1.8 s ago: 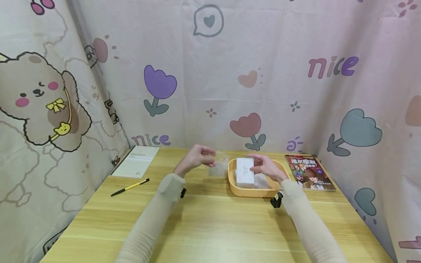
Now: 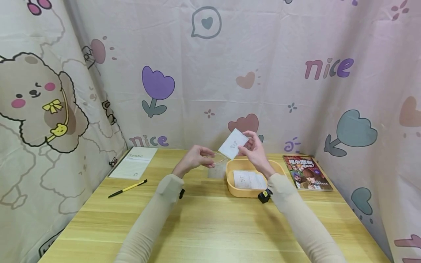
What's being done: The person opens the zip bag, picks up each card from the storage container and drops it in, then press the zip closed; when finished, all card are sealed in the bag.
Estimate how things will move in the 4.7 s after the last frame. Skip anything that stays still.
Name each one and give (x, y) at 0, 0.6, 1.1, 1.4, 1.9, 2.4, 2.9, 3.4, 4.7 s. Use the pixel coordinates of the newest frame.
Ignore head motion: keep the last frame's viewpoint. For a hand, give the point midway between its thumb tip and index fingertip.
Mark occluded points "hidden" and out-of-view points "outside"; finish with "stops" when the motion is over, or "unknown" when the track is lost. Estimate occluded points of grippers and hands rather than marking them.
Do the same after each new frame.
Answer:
white card with a drawing: (234, 144) (226, 142) (224, 147) (222, 150) (220, 155) (219, 161) hidden hidden hidden
right hand: (237, 141) (230, 139) (226, 143) (222, 146) (220, 150) (218, 155) (219, 158) (225, 157) (241, 177)

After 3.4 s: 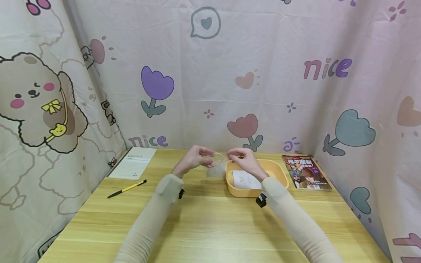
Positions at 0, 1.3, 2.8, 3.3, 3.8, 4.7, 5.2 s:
white card with a drawing: (244, 180) (244, 180) (242, 179) (241, 178) (240, 174) (240, 165) (240, 156)
right hand: (224, 156) (241, 176) (241, 182) (240, 175) (241, 167) (243, 158) (244, 149)

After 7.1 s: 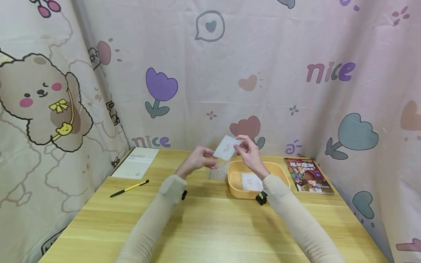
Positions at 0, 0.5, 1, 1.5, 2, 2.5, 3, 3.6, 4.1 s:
white card with a drawing: (227, 148) (224, 153) (221, 160) (220, 165) hidden hidden hidden hidden hidden
right hand: (231, 143) (226, 147) (222, 152) (223, 158) (225, 158) (230, 160) (239, 164) (247, 176) (249, 184)

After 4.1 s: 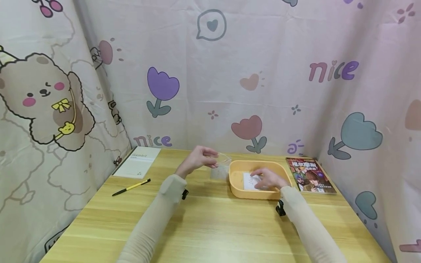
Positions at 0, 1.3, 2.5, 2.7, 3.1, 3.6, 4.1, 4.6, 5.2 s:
white card with a drawing: (253, 181) (248, 177) (242, 156) (241, 152) (239, 148) (233, 143) (228, 145) (225, 151) (222, 156)
right hand: (250, 184) (248, 172) (246, 149) (245, 147) (243, 143) (237, 140) (232, 141) (226, 145) (223, 151)

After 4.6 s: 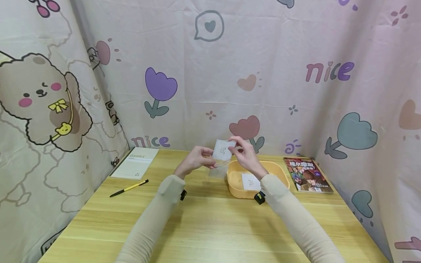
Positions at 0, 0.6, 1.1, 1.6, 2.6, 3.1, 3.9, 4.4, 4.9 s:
white card with a drawing: (224, 150) (220, 156) (219, 161) hidden hidden hidden hidden hidden hidden
right hand: (225, 145) (221, 151) (220, 155) (221, 156) (239, 166) (247, 174) (251, 181) stops

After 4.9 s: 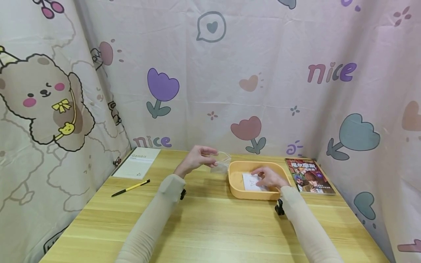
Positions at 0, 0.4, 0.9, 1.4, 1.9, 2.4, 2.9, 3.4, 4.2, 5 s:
white card with a drawing: (252, 182) (253, 181) (250, 175) (247, 167) (246, 160) (243, 153) (242, 148) (239, 144) (229, 143) (223, 153)
right hand: (251, 182) (251, 179) (251, 172) (248, 162) (248, 155) (247, 149) (247, 145) (244, 142) (234, 141) (226, 148)

